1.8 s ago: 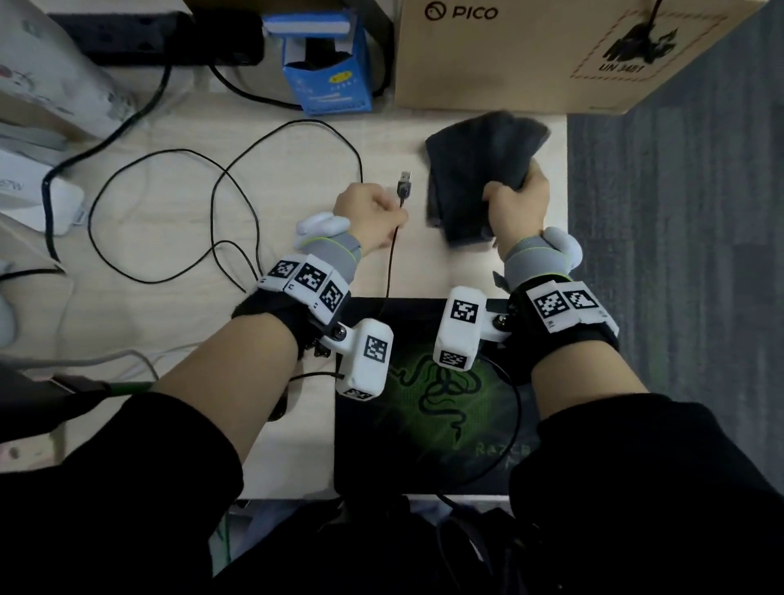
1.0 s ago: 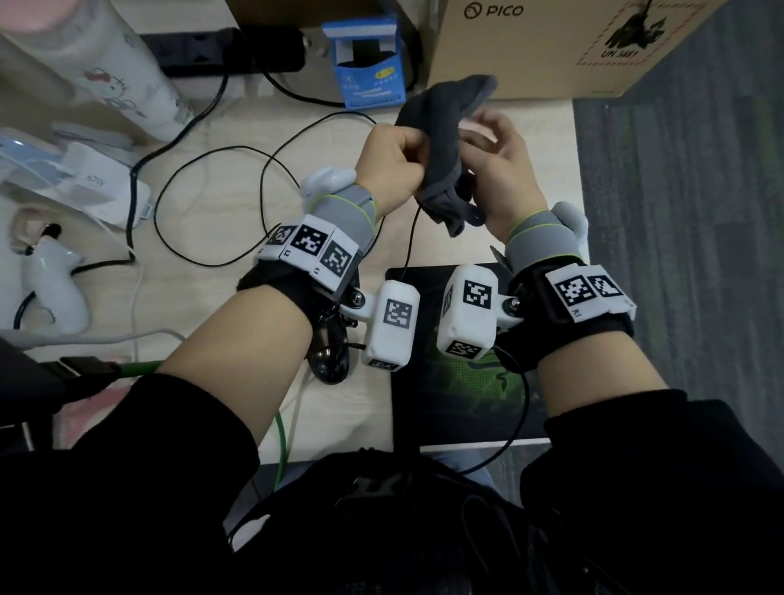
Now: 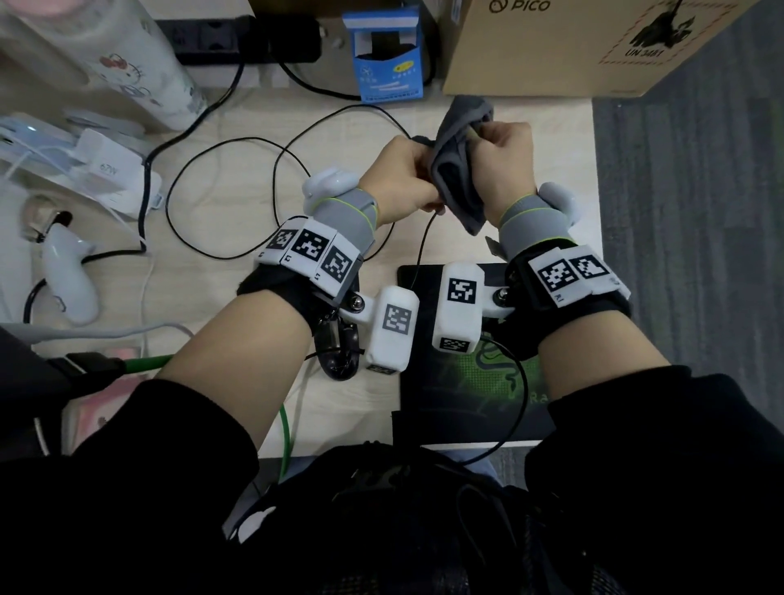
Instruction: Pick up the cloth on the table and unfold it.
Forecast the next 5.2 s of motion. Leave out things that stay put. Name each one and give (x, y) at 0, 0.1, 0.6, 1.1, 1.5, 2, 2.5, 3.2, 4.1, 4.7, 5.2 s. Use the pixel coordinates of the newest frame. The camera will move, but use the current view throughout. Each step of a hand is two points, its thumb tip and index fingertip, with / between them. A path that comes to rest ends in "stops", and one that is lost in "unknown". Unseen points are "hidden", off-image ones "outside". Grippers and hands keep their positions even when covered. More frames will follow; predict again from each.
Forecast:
dark grey cloth: (457, 159) (467, 162) (473, 148) (472, 149) (475, 154) (467, 151) (470, 144) (460, 151) (474, 170) (474, 165) (489, 178)
left hand: (434, 197)/(445, 191) (441, 196)/(452, 192) (445, 157)/(458, 156) (441, 175)/(454, 184) (441, 150)/(456, 150) (446, 169)/(444, 172) (440, 148)/(445, 147) (427, 168)/(446, 170) (444, 185)/(452, 191) (451, 180)/(439, 194) (446, 143)/(448, 150)
right hand: (458, 128)/(450, 164) (469, 124)/(472, 163) (471, 156)/(454, 149) (484, 133)/(475, 134) (475, 146)/(461, 149) (467, 131)/(457, 134) (488, 145)/(476, 130) (475, 132)/(468, 138) (490, 140)/(476, 150) (463, 147)/(461, 154) (505, 148)/(505, 166)

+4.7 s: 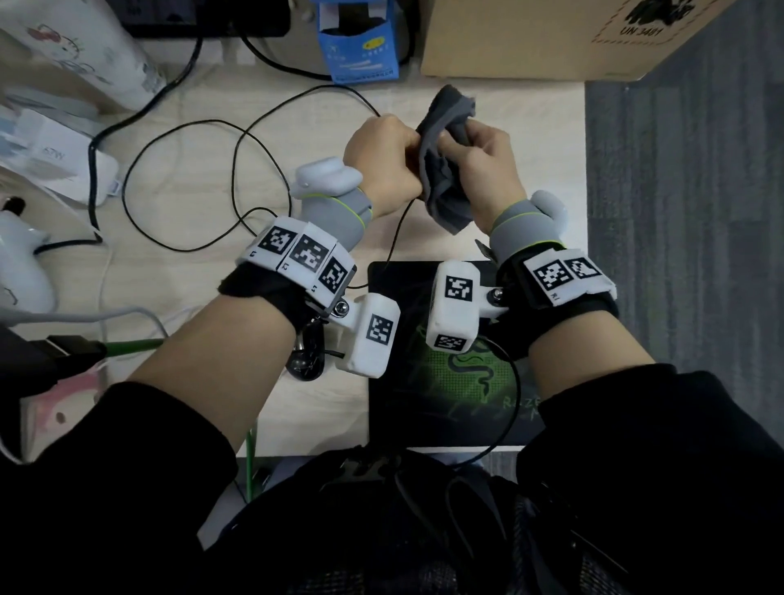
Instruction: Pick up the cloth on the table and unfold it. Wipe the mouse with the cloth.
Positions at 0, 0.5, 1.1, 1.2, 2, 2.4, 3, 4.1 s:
dark grey cloth: (443, 157) (462, 171) (427, 209) (400, 229) (360, 309) (335, 327) (334, 333) (306, 275)
black wired mouse: (306, 348) (306, 348) (306, 348) (306, 348) (306, 348) (306, 340) (315, 336) (272, 263)
left hand: (418, 173)/(405, 189) (416, 131)/(418, 139) (414, 194)/(403, 205) (385, 219)/(375, 220) (302, 372)/(280, 278) (312, 397)/(293, 291) (320, 386)/(302, 296) (307, 327)/(242, 166)
right hand: (432, 137)/(428, 145) (481, 138)/(479, 158) (473, 167)/(424, 186) (449, 176)/(387, 199) (347, 321)/(360, 311) (312, 314)/(315, 319) (315, 313)/(315, 319) (278, 229)/(271, 232)

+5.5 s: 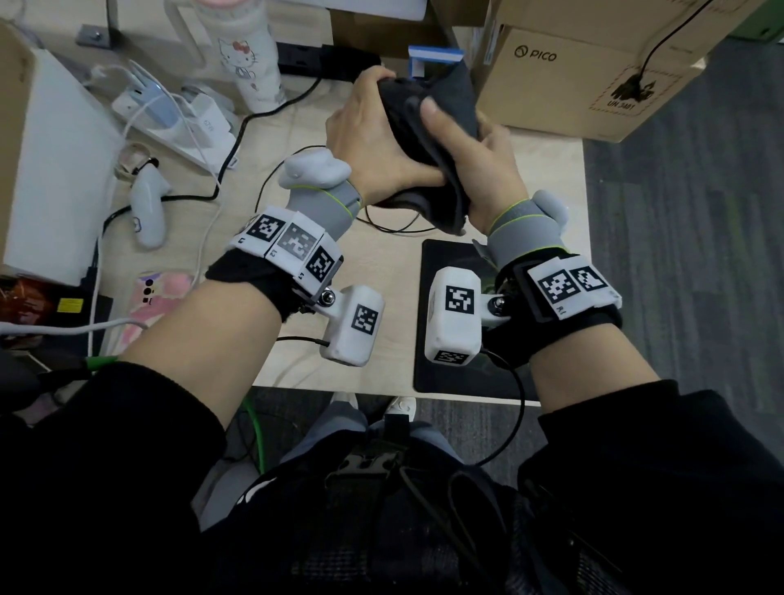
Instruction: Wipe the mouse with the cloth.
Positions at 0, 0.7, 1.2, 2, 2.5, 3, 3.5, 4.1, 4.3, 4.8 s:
dark grey cloth: (435, 147) (469, 161) (451, 156) (418, 119) (412, 133) (422, 154) (428, 138) (426, 150) (425, 137) (418, 146)
black wired mouse: (402, 125) (433, 135) (420, 131) (385, 97) (386, 126) (391, 162) (399, 140) (399, 102) (400, 117) (392, 108)
left hand: (456, 165)/(395, 84) (469, 188)/(420, 95) (452, 189)/(419, 81) (413, 154)/(413, 59) (413, 181)/(405, 68) (401, 213)/(411, 98) (419, 194)/(407, 99) (424, 164)/(403, 52) (430, 178)/(409, 68) (420, 164)/(393, 57)
right hand: (425, 116)/(421, 121) (455, 107)/(447, 131) (439, 97)/(432, 113) (384, 90)/(398, 88) (396, 72)/(407, 91) (419, 90)/(419, 113) (418, 71)/(426, 103) (423, 75)/(385, 92) (400, 46)/(364, 91) (393, 68)/(373, 96)

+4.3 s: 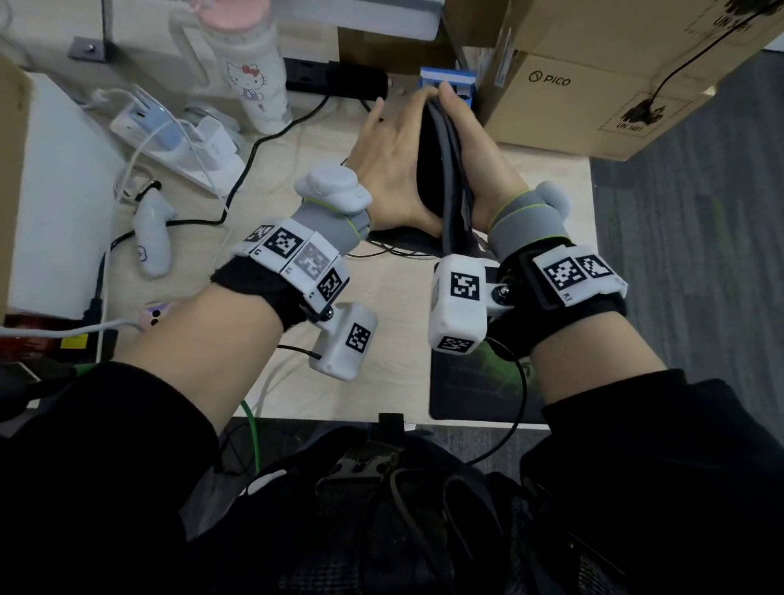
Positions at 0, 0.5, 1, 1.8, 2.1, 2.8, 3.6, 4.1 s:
dark grey cloth: (452, 178) (446, 187) (433, 194) (450, 204) (436, 200) (450, 182) (441, 168) (451, 214)
black wired mouse: (430, 159) (421, 151) (394, 136) (422, 165) (412, 182) (419, 171) (427, 180) (413, 150)
left hand: (461, 222)/(438, 109) (450, 208)/(422, 98) (441, 193)/(389, 110) (439, 223)/(421, 111) (430, 230)/(419, 117) (451, 237)/(420, 118) (454, 236)/(425, 101) (439, 211)/(393, 102)
right hand: (432, 91)/(389, 130) (424, 112)/(399, 136) (416, 164)/(403, 169) (441, 115)/(417, 154) (406, 128)/(401, 153) (425, 92)/(422, 133) (433, 91)/(437, 142) (441, 139)/(399, 157)

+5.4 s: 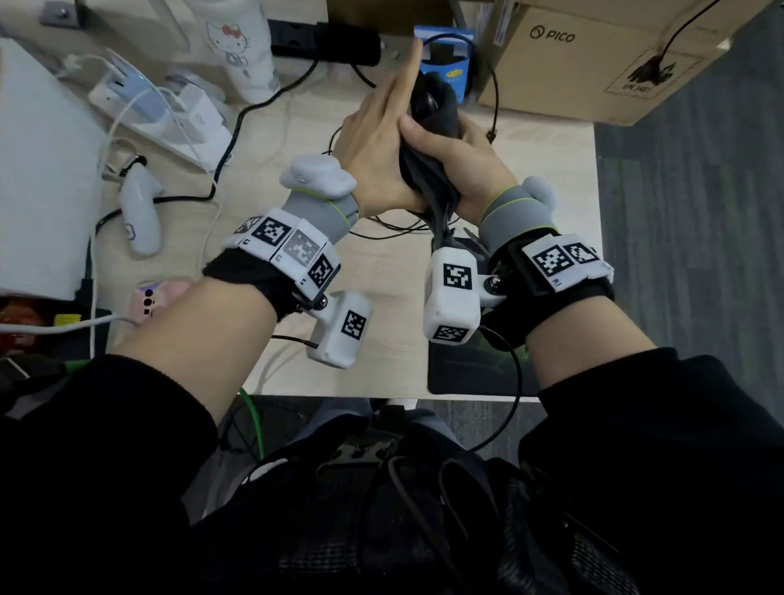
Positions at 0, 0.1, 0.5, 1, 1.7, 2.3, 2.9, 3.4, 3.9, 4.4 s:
dark grey cloth: (431, 162) (428, 163) (429, 162) (453, 160) (450, 172) (448, 214) (409, 211) (429, 192) (423, 195) (390, 247)
black wired mouse: (429, 108) (425, 102) (408, 150) (427, 136) (430, 160) (421, 188) (385, 161) (396, 148) (376, 138) (363, 202)
left hand: (444, 193)/(413, 51) (441, 193)/(410, 54) (442, 202)/(415, 76) (443, 215)/(427, 73) (454, 237)/(431, 100) (455, 230)/(427, 160) (410, 190)/(375, 132) (409, 174)/(384, 137) (385, 158)/(364, 128) (361, 215)/(359, 189)
right hand: (401, 130)/(403, 126) (394, 133)/(403, 123) (389, 62)/(386, 112) (438, 70)/(417, 121) (455, 95)/(437, 122) (446, 148)/(434, 181) (416, 145)/(401, 177) (426, 128)/(427, 158) (421, 143)/(406, 170) (377, 218)/(377, 233)

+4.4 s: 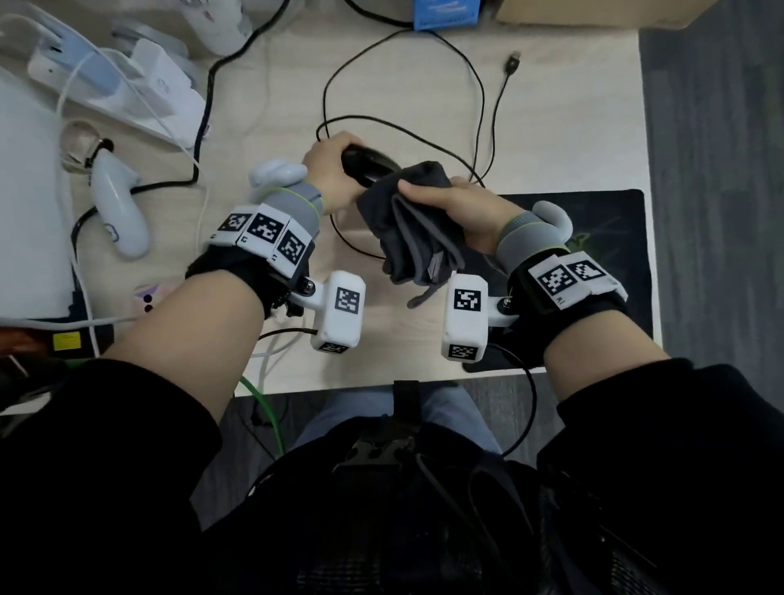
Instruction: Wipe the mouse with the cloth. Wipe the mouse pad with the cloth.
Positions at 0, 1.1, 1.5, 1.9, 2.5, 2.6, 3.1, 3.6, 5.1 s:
dark grey cloth: (412, 223) (485, 291) (543, 296) (592, 267) (562, 248) (559, 247) (517, 237) (508, 225) (498, 226)
black wired mouse: (370, 167) (379, 220) stops
left hand: (372, 184)/(364, 153) (456, 284)/(471, 283) (544, 263)/(552, 265) (541, 242)/(544, 232) (467, 269)/(461, 209) (468, 270)/(460, 207) (466, 272)/(462, 209) (469, 273)/(462, 209) (473, 274)/(456, 203)
right hand: (394, 190)/(395, 207) (484, 255)/(466, 256) (574, 262)/(541, 266) (640, 257)/(634, 266) (546, 267)/(559, 236) (541, 265)/(557, 233) (500, 248)/(505, 218) (489, 234)/(496, 210) (482, 230)/(478, 212)

